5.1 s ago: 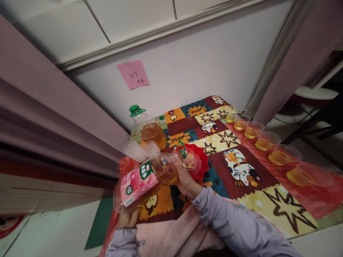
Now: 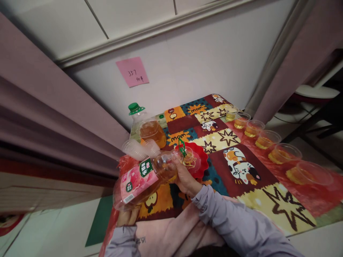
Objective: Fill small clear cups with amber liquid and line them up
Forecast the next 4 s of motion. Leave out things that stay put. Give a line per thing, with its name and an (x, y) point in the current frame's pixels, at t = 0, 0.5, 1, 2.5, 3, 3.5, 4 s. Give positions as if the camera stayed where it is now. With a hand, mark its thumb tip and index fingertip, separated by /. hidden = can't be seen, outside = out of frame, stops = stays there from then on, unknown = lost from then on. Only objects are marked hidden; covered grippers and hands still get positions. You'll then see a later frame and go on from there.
left hand: (128, 188)/(127, 180) (130, 188)/(128, 180) (130, 188)/(126, 179) (106, 192)/(117, 187) (151, 194)/(132, 169) (149, 197)/(127, 172) (147, 195)/(124, 172)
right hand: (173, 155)/(163, 159) (172, 155)/(164, 161) (172, 155)/(164, 161) (163, 167)/(162, 160) (159, 173)/(156, 163) (183, 144)/(182, 141) (184, 160)/(184, 147)

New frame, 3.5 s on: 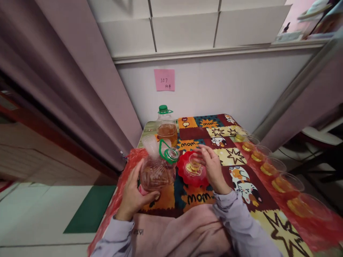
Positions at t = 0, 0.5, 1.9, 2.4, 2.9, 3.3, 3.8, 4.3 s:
large open plastic bottle with pink label: (157, 171) (155, 173) hidden hidden (151, 176) (155, 176) stops
small clear plastic cup: (195, 163) (194, 163) (233, 132) (230, 131) (231, 132) (231, 133) stops
right hand: (200, 148)/(197, 146) (193, 165)/(194, 153) (229, 130)/(233, 121) (227, 133)/(231, 124) (227, 135)/(231, 129) (206, 132)/(206, 129) (166, 153)/(161, 147) (167, 152)/(165, 151)

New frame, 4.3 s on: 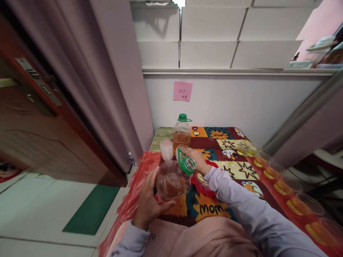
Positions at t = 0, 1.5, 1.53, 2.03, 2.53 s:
large open plastic bottle with pink label: (173, 179) (173, 176) (173, 176) (176, 175) (185, 175)
small clear plastic cup: (182, 152) (208, 171) stops
left hand: (174, 199)/(157, 168) (174, 192)/(159, 163) (174, 192)/(159, 163) (176, 193)/(162, 164) (181, 197)/(170, 164)
right hand: (181, 157)/(179, 155) (212, 166)/(211, 163) (213, 162)/(212, 160) (198, 186)/(191, 165) (197, 180)/(185, 167)

